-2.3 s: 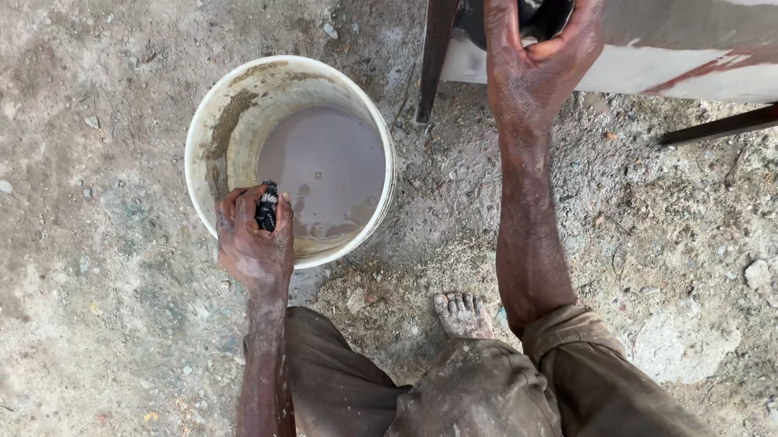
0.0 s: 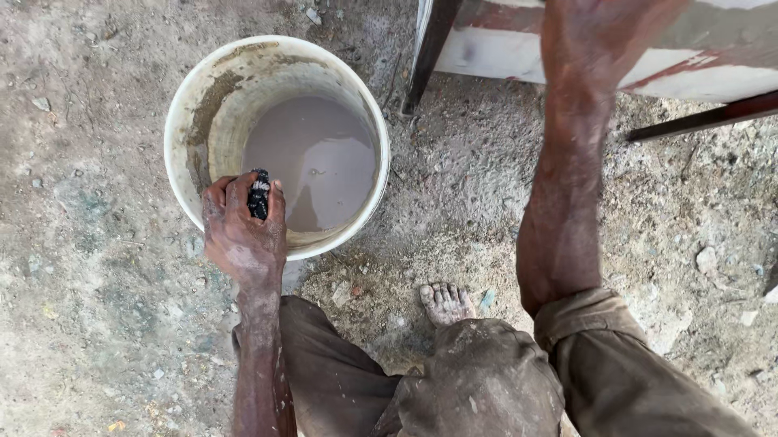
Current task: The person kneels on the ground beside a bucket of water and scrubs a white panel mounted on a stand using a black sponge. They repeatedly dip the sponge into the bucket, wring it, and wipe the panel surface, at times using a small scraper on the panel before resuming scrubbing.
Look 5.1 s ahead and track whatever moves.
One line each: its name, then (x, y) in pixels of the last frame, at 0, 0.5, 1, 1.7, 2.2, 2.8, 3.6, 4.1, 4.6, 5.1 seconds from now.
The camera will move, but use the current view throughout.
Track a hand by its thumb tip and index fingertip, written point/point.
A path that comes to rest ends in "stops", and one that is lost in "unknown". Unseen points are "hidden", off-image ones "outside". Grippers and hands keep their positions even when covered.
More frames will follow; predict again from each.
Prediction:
black wet rag with white markings: (258, 195) (258, 196) (258, 202) (290, 201) outside outside (361, 23) (397, 24) (418, 25) (263, 180)
folded black sandpaper: hidden hidden hidden (491, 170) (482, 192) (475, 217) (426, 185) (463, 210) (471, 210) (324, 168)
left hand: (276, 184)/(254, 177) (276, 184)/(253, 177) (276, 190)/(254, 182) (314, 192)/(308, 185) (267, 45)/(317, 4) (380, 27)/(400, 1) (395, 58)/(405, 22) outside (410, 78)/(434, 31) (278, 162)/(270, 162)

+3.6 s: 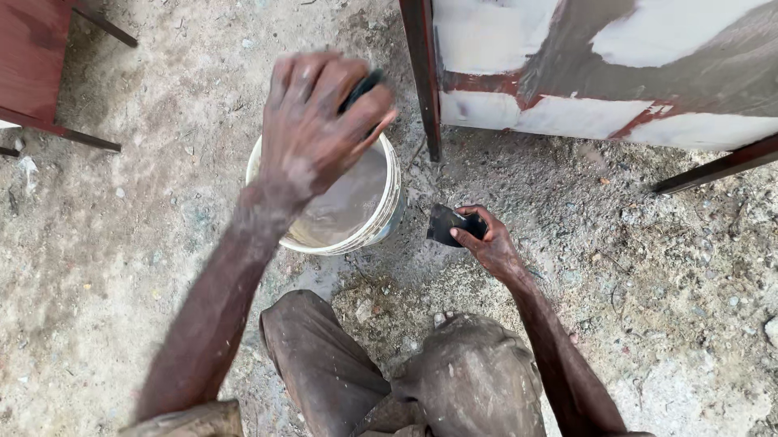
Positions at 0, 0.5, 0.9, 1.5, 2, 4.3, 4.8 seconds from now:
black wet rag with white markings: (361, 89) (396, 91) (419, 92) (313, 206) (316, 209) (317, 221) (320, 222)
folded black sandpaper: (452, 226) (488, 252) (489, 249) (366, 206) (424, 139) hidden outside
left hand: (387, 110)/(386, 87) (415, 18)/outside (416, 129)/(430, 96) (325, 193)/(320, 194) (327, 196)/(320, 196) (331, 208)/(320, 208) (331, 211)/(320, 209)
right hand: (468, 245)/(471, 228) (488, 259)/(492, 243) (486, 242)/(488, 225) (361, 200)/(355, 192) (406, 124)/(419, 111) unknown

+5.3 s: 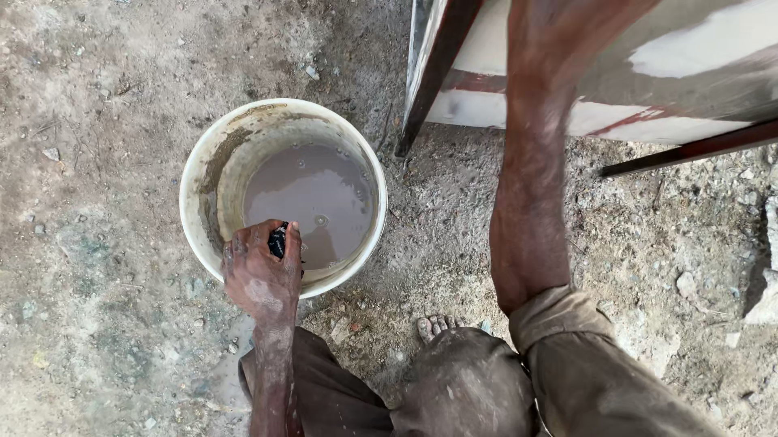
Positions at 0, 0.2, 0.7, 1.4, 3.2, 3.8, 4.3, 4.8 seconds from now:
black wet rag with white markings: (278, 240) (277, 242) (273, 246) (270, 251) (275, 247) (286, 235) (284, 137) hidden
folded black sandpaper: (515, 37) (498, 55) (503, 49) (492, 72) hidden (486, 212) (479, 227) (476, 242)
left hand: (291, 225)/(275, 226) (292, 224)/(273, 225) (286, 229)/(270, 228) (286, 234)/(269, 236) (288, 228)/(271, 230) (308, 211)/(296, 207) (305, 152)/(313, 129) (375, 50)/(456, 22)
right hand: outside (488, 32)/(537, 7) (471, 55)/(511, 41) (472, 56)/(504, 45) (501, 24)/(544, 6) (477, 191)/(484, 188) (473, 218)/(477, 214) (472, 233)/(475, 227)

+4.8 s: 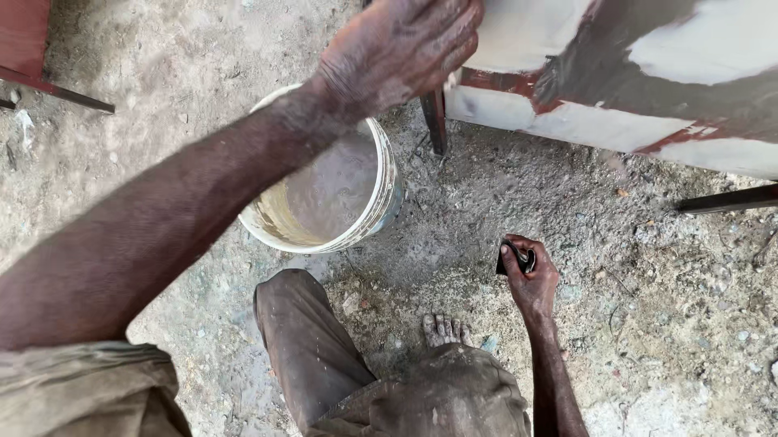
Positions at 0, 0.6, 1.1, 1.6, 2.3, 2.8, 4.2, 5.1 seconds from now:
black wet rag with white markings: hidden hidden (410, 48) (274, 174) (297, 196) (293, 204) (295, 211) (294, 212)
folded black sandpaper: (513, 257) (519, 281) (509, 270) (403, 184) (353, 158) (529, 37) (549, 57) (563, 57)
left hand: (397, 46)/(474, 20) (420, 91)/(465, 88) (410, 86)/(465, 72) (299, 166)/(291, 158) (310, 182)/(298, 179) (309, 192)/(296, 186) (311, 198)/(298, 194) (308, 201)/(296, 195)
right hand: (509, 247)/(516, 242) (511, 268)/(518, 261) (501, 266)/(509, 260) (399, 203)/(401, 184) (355, 165)/(358, 152) (508, 40)/(586, 32) (544, 32)/(583, 23) (553, 32)/(599, 33)

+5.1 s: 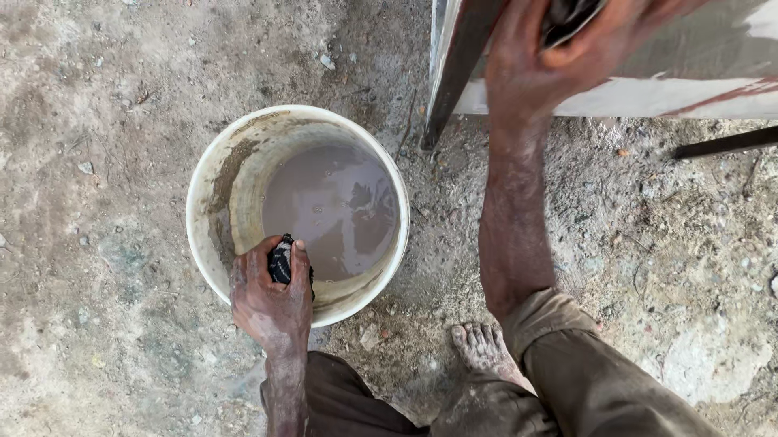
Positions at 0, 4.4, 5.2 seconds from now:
black wet rag with white markings: (281, 261) hidden (344, 169)
folded black sandpaper: (568, 18) (528, 213) (497, 225)
right hand: outside (519, 204)/(526, 199) (486, 234)/(487, 203)

